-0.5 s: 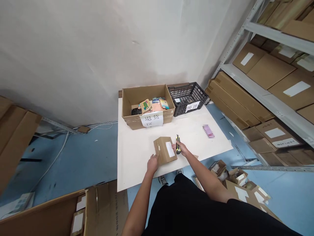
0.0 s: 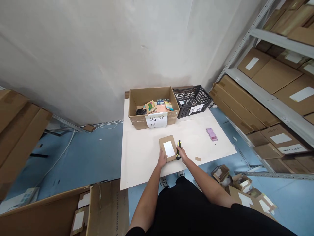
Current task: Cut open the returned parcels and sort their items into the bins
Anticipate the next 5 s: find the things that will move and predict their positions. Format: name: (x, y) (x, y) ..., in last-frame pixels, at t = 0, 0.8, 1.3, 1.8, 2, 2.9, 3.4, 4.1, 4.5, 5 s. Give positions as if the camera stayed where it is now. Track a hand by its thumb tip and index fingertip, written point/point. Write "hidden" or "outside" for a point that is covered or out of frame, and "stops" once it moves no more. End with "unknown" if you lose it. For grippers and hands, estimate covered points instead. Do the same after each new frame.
small taped cardboard parcel: (168, 148) (169, 148) (168, 148) (169, 147) (169, 148) (173, 143) (172, 144) (173, 142) (176, 144) (177, 144)
black and yellow utility knife: (179, 149) (170, 140) (166, 142) (178, 156) (187, 157) (191, 142) (192, 140) (185, 137) (185, 132) (190, 130)
left hand: (166, 156)/(162, 148) (168, 153)/(163, 141) (167, 153)/(163, 141) (167, 152)/(162, 141) (167, 152)/(162, 140) (175, 147)/(172, 141) (174, 148)/(171, 142) (169, 146)/(165, 142) (173, 151)/(176, 141) (180, 148)/(176, 142)
right hand: (176, 145)/(175, 148) (170, 143)/(169, 140) (166, 146)/(164, 140) (182, 162)/(177, 158) (187, 160)/(185, 154) (187, 139)/(187, 140) (184, 139)/(186, 140) (179, 140)/(182, 139) (179, 138)/(182, 136) (185, 134)/(187, 133)

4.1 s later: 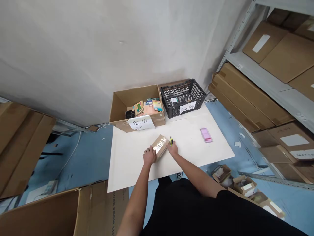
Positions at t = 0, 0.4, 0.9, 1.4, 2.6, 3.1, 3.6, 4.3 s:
small taped cardboard parcel: (159, 147) (162, 149) (164, 148) (164, 148) (164, 149) stops
black and yellow utility knife: (171, 142) (171, 137) (177, 134) (183, 147) (195, 148) stops
left hand: (155, 151)/(152, 147) (158, 156)/(162, 146) (167, 154)/(163, 146) (168, 153)/(163, 146) (164, 151)/(156, 151) (159, 150)/(161, 155) (156, 151)/(154, 149) (172, 161)/(169, 160)
right hand: (166, 144)/(170, 143) (166, 142)/(170, 139) (174, 137)/(177, 137) (175, 143)/(179, 146) (166, 147)/(171, 140) (168, 144)/(171, 134) (173, 147)/(173, 136) (170, 143)/(165, 137)

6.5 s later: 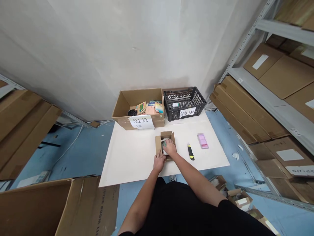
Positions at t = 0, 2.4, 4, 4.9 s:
small taped cardboard parcel: (165, 145) (133, 152) stops
green and white product box: (165, 146) (173, 143) (172, 145) (176, 149)
right hand: (164, 146)/(165, 141) (173, 146)/(174, 141) (177, 129)/(178, 123) (171, 136)/(182, 116)

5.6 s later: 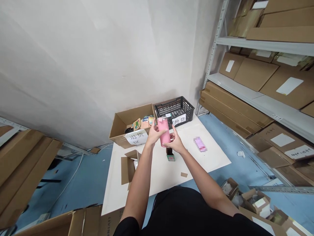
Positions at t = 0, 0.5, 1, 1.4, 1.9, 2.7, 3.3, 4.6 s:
pink tumbler with silver lid: (164, 131) (166, 131) (167, 140) (167, 145) (168, 145) (163, 142) (166, 142) (165, 148)
right hand: (163, 144)/(172, 125) (165, 144)/(174, 126) (169, 153)/(174, 138) (173, 149)/(173, 156) (175, 152)/(174, 156) (173, 153)/(172, 152) (169, 154)/(171, 150) (166, 156)/(169, 149)

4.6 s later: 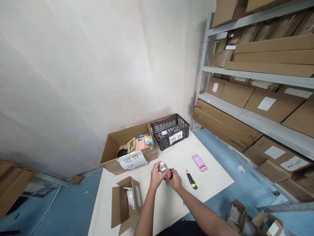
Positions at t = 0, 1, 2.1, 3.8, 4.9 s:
green and white product box: (168, 179) (169, 176) (165, 178) (160, 135) (169, 129)
left hand: (164, 172)/(162, 162) (167, 172)/(167, 170) (164, 173)/(164, 172) unknown
right hand: (166, 180)/(169, 171) (171, 181)/(169, 172) (169, 181)/(167, 175) (163, 128)/(163, 123) (131, 206)/(125, 199)

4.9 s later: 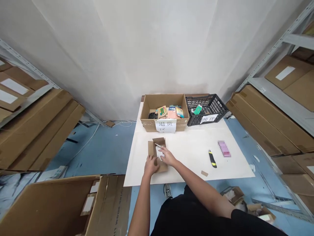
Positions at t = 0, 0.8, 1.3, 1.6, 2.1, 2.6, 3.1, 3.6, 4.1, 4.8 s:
small taped cardboard parcel: (158, 155) (210, 146) (308, 201) outside hidden hidden hidden hidden hidden hidden
left hand: (158, 165)/(159, 158) (202, 161)/(203, 162) (282, 204)/(283, 205) outside (291, 203)/(301, 205) (213, 179)/(216, 170) (111, 231)/(106, 216) outside outside outside
right hand: (162, 157)/(158, 151) (210, 166)/(207, 165) (290, 221)/(289, 215) outside (286, 213)/(292, 206) (225, 176)/(226, 165) (135, 206)/(129, 194) outside outside outside

